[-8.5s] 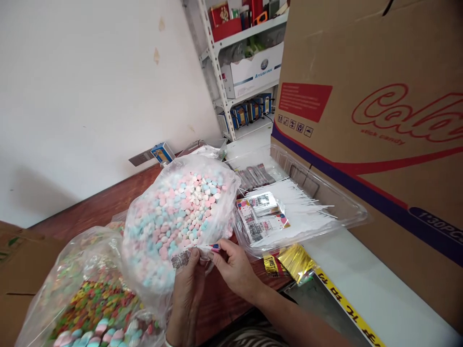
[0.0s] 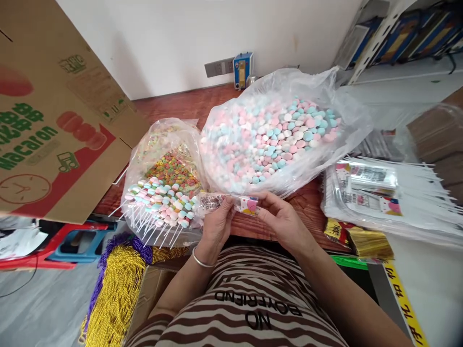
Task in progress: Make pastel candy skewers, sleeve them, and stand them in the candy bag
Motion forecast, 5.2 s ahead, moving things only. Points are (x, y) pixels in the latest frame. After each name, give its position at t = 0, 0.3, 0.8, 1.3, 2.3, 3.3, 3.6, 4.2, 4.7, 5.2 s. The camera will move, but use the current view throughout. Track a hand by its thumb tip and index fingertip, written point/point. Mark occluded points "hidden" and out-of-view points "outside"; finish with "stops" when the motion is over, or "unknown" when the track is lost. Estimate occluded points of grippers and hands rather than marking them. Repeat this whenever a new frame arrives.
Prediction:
clear printed candy sleeve: (229, 203) (235, 207) (216, 205) (142, 235) (169, 205) (201, 190) (204, 182) (215, 182) (220, 175) (219, 173)
pastel candy skewer: hidden hidden hidden (171, 207) (180, 184) (235, 198) (232, 198) (235, 197) (238, 195) (238, 193)
left hand: (234, 194)/(228, 199) (244, 203)/(238, 204) (217, 193)/(221, 208) (131, 228)/(143, 236) (159, 195)/(165, 206) (210, 184)/(207, 184) (211, 172)/(212, 172) (225, 169)/(225, 174) (227, 169)/(235, 175) (217, 169)/(235, 171)
right hand: (251, 207)/(247, 200) (256, 206)/(252, 207) (232, 204)/(231, 199) (174, 207)/(173, 209) (210, 175)/(210, 176) (272, 215)/(263, 210) (262, 214)/(252, 213) (257, 220)/(249, 209) (253, 216)/(248, 226) (256, 213)/(253, 223)

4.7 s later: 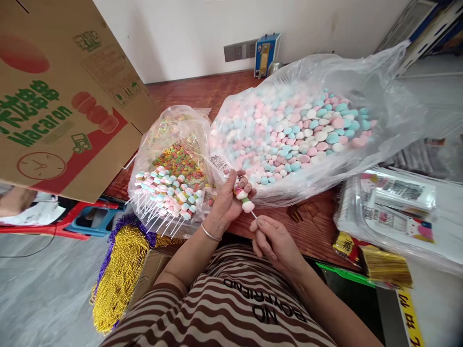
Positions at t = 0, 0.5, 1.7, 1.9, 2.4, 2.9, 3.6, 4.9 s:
clear printed candy sleeve: (227, 173) (225, 170) (246, 166) (243, 162) (248, 163) (249, 165) (254, 158) (252, 166)
pastel candy skewer: (243, 197) (244, 195) (261, 190) (262, 192) (266, 191) (270, 190) (269, 194) (266, 193)
left hand: (235, 167)/(243, 175) (224, 166)/(243, 171) (237, 126)/(244, 116) (241, 134)/(253, 134) (253, 149)/(263, 157) (260, 153)/(266, 168) (259, 154)/(269, 173) (263, 152)/(264, 156)
right hand: (257, 220)/(250, 230) (260, 218)/(256, 227) (275, 212)/(263, 221) (280, 216)/(268, 226) (282, 218)/(274, 217) (282, 214)/(277, 206) (279, 212)/(274, 220) (277, 213)/(266, 218)

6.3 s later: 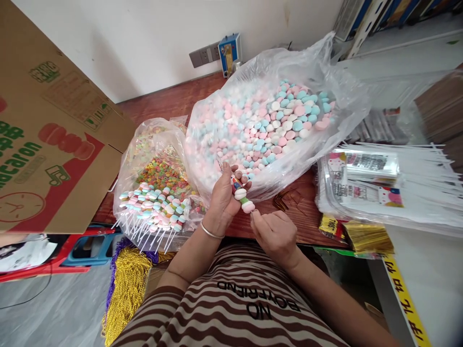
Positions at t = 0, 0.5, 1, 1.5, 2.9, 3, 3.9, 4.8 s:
clear printed candy sleeve: (231, 173) (236, 170) (227, 173) (237, 169) (228, 160) (231, 162) (249, 151) (245, 159)
pastel candy skewer: (242, 196) (248, 192) (243, 190) (250, 188) (250, 182) (252, 183) (263, 179) (260, 183)
left hand: (226, 159)/(237, 167) (240, 164)/(248, 170) (215, 147)/(230, 144) (244, 161)/(250, 166) (240, 155)/(249, 164) (241, 157)/(250, 164) (253, 175)/(252, 168) (253, 188)/(258, 185)
right hand: (253, 217)/(247, 216) (257, 206)/(254, 216) (259, 208)/(253, 208) (257, 200)/(255, 208) (263, 201)/(259, 203) (263, 203)/(263, 201) (273, 200)/(265, 208) (267, 207)/(264, 199)

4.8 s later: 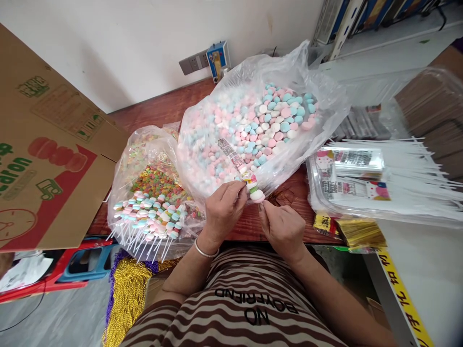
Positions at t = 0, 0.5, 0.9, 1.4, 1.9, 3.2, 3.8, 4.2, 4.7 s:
clear printed candy sleeve: (236, 163) (231, 165) (229, 165) (227, 175) (231, 172) (223, 177) (228, 177) (230, 177) (239, 189)
pastel candy skewer: (251, 186) (248, 187) (248, 188) (239, 199) (246, 194) (236, 195) (240, 196) (240, 196) (243, 210)
left hand: (245, 191)/(249, 188) (241, 192)/(247, 193) (232, 182)/(230, 181) (228, 158)/(233, 165) (248, 166)/(251, 174) (217, 159)/(225, 158) (229, 156)/(233, 169) (233, 160)/(241, 171) (249, 180)/(251, 188)
right hand: (260, 209)/(256, 201) (259, 209)/(255, 203) (261, 208)/(255, 208) (251, 218)/(247, 228) (253, 205)/(251, 218) (254, 207)/(250, 219) (249, 212)/(247, 213) (257, 201)/(255, 196) (254, 208)/(252, 216)

